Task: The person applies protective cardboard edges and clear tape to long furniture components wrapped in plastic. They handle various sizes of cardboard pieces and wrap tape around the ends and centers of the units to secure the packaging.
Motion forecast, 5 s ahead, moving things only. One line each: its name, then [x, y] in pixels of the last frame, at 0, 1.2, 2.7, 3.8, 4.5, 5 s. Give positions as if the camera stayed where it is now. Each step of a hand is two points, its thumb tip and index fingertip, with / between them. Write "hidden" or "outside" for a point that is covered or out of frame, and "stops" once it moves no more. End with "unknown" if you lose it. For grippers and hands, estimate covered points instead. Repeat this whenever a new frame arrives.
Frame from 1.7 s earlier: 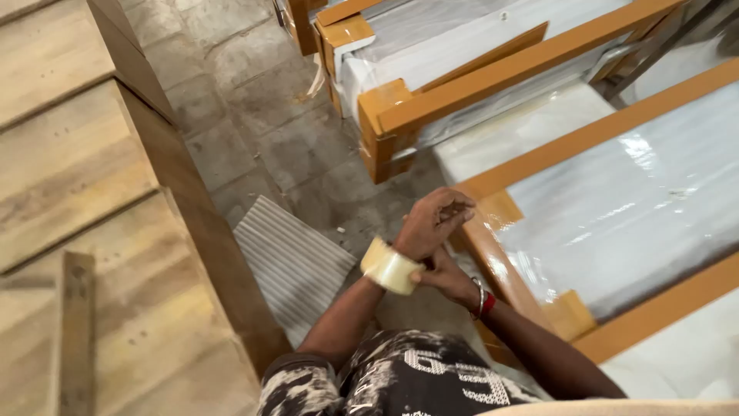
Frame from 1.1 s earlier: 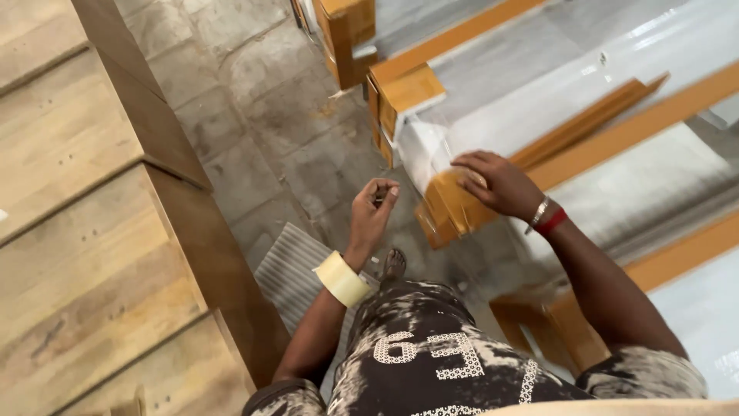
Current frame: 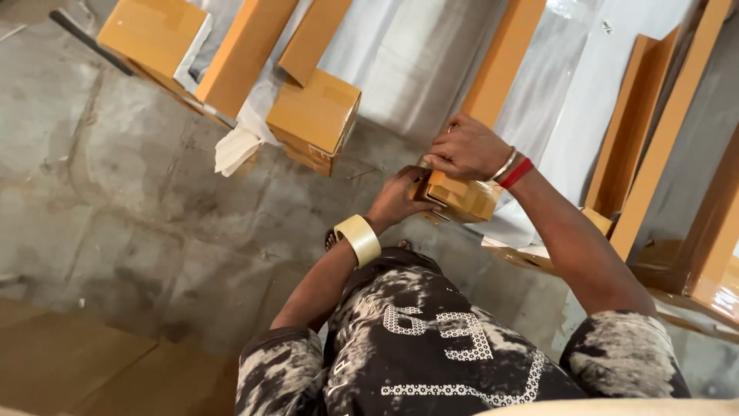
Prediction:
short cardboard edge protector: [624, 125] [637, 63] [606, 79] [602, 56] [602, 56] [612, 33]
long cardboard edge protector: [505, 58] [509, 28] hidden outside outside outside
left hand: [438, 210]/[428, 173] [421, 191]/[411, 164] unknown
right hand: [427, 162]/[440, 165] [594, 154]/[611, 146] [576, 160]/[573, 163] [616, 122]/[632, 105] [580, 156]/[582, 112] [627, 80]/[619, 83]

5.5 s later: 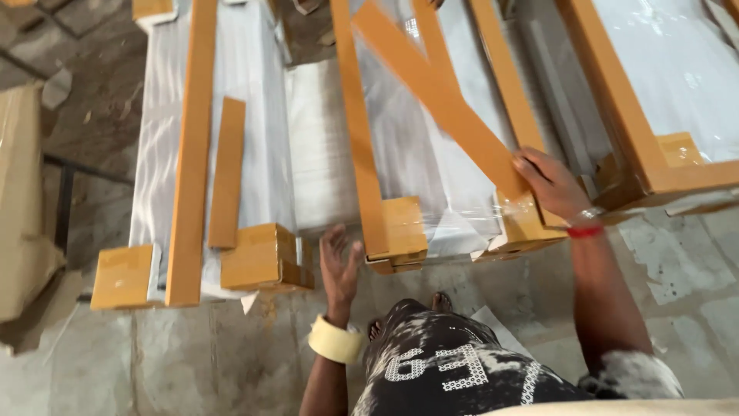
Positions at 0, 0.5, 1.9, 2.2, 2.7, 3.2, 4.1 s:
roll of clear tape: [335, 340] [307, 342] [323, 368] [330, 374] [340, 362] [342, 363] [351, 358]
short cardboard edge protector: [441, 101] [434, 252] [447, 260] [443, 255] [462, 249] [462, 249] [459, 255]
long cardboard edge protector: [356, 116] [356, 116] [356, 116] [356, 116] [356, 116] [356, 116] [343, 176]
left hand: [362, 244]/[341, 225] [342, 254]/[337, 238] [373, 284]/[372, 276] [375, 284]/[364, 279] [384, 274]/[373, 269] [379, 272]/[373, 271] [366, 261]/[374, 269]
right hand: [515, 162]/[509, 164] [525, 253]/[519, 251] [531, 256]/[537, 245] [528, 251]/[544, 245] [539, 247]/[559, 240] [388, 232]/[388, 205] [359, 221]/[362, 201]

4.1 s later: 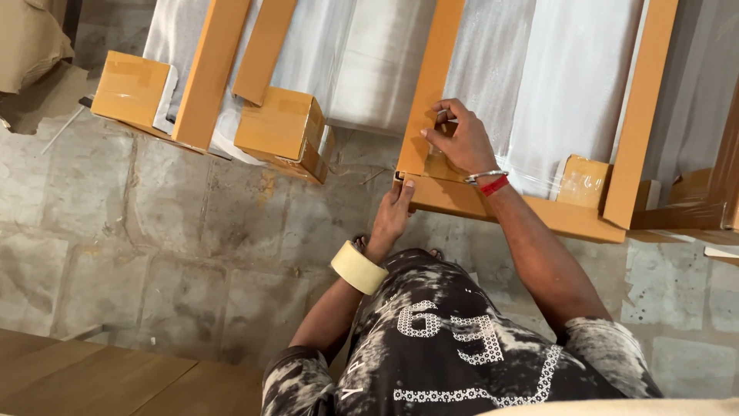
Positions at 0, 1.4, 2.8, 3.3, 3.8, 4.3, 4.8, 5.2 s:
roll of clear tape: [359, 268] [355, 185] [362, 228] [359, 221] [353, 217] [354, 217] [418, 176] [478, 137]
short cardboard edge protector: [514, 211] [509, 201] [467, 213] [476, 211] [475, 213] [477, 209] [446, 204] [441, 194]
long cardboard edge protector: [435, 69] [437, 54] outside outside outside outside outside outside
left hand: [410, 180]/[412, 191] [433, 134]/[402, 126] [426, 209]/[434, 163] [422, 211]/[431, 165] [423, 204]/[436, 162] [426, 205]/[438, 162] [413, 204]/[427, 162] [573, 155]/[578, 144]
right hand: [422, 133]/[435, 110] [443, 210]/[450, 173] [577, 212]/[582, 207] [661, 250]/[646, 230] [503, 357]/[479, 352] [523, 292]/[518, 286] [573, 204]/[594, 198] [593, 212]/[618, 207]

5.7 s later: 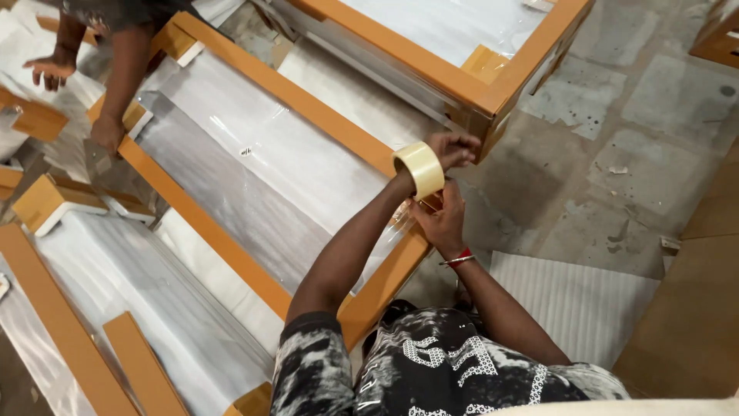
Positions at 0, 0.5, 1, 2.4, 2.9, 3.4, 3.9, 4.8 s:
roll of clear tape: [419, 170] [414, 170] [451, 181] [476, 243] [475, 242] [484, 243] [457, 270] [481, 241]
short cardboard edge protector: [389, 277] [404, 270] stops
left hand: [466, 152]/[474, 143] [406, 169]/[390, 156] [435, 149]/[427, 146] [394, 146]/[385, 146] [488, 186]/[466, 192] [459, 219]/[451, 206] [465, 210]/[461, 206] [374, 288]/[381, 258]
right hand: [406, 204]/[427, 182] [411, 195]/[431, 174] [451, 202]/[473, 168] [500, 222]/[484, 222] [498, 219]/[489, 221] [499, 220]/[500, 226] [479, 245]/[478, 254] [511, 248]/[492, 251]

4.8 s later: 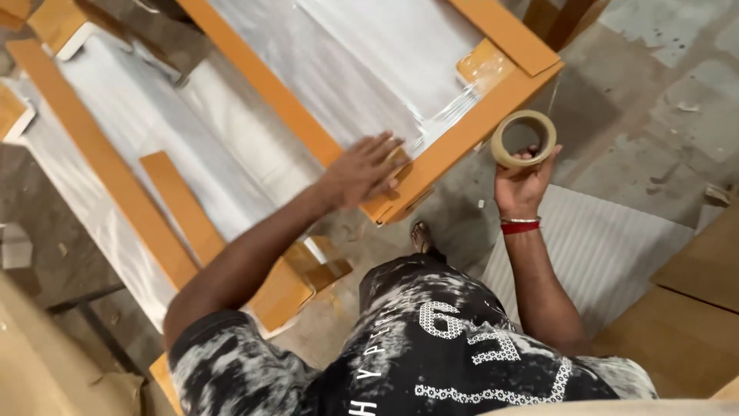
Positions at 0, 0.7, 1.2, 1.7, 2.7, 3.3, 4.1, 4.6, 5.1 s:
roll of clear tape: [523, 141] [365, 253] [361, 234] [363, 220] [300, 155] [226, 96] hidden hidden hidden
left hand: [402, 179]/[411, 150] [400, 186]/[409, 154] [408, 197]/[417, 164] [357, 210]/[341, 197] [287, 157]/[288, 149] [214, 99]/[194, 117] [354, 128]/[351, 105] [381, 159]/[367, 118] [379, 161]/[367, 121]
right hand: [556, 150]/[533, 152] [390, 245]/[376, 245] [373, 224]/[368, 218] [394, 225]/[378, 219] [361, 188]/[382, 209] [364, 197]/[385, 216] [345, 207]/[358, 211] [417, 252]/[420, 222] [364, 206]/[366, 182]

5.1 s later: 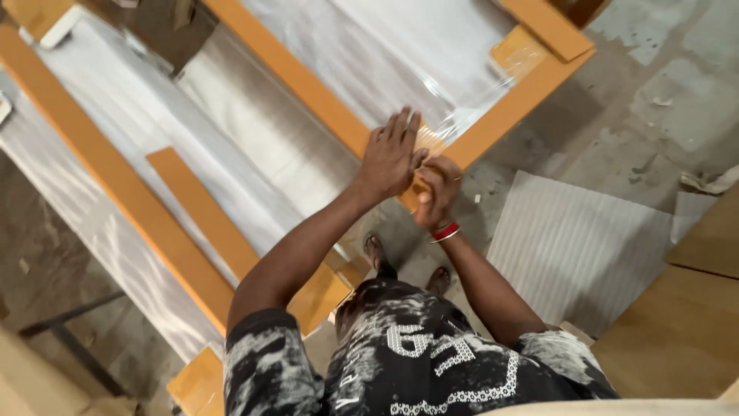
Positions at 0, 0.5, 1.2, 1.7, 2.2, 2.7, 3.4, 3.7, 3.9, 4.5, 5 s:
left hand: [426, 152]/[416, 113] [434, 187]/[421, 132] [450, 196]/[443, 145] [492, 169]/[483, 119] [558, 102]/[547, 54] [559, 106]/[529, 63] [561, 104]/[533, 61] [556, 107]/[532, 63] [556, 106]/[531, 62] [556, 105]/[535, 57] [573, 91]/[544, 55]
right hand: [424, 193]/[420, 171] [473, 176]/[444, 139] [605, 36]/[592, 24] [589, 28]/[561, 27] [564, 43]/[551, 43] [552, 56]/[542, 49] [548, 59]/[539, 52] [549, 59]/[539, 52] [547, 60]/[538, 53] outside outside

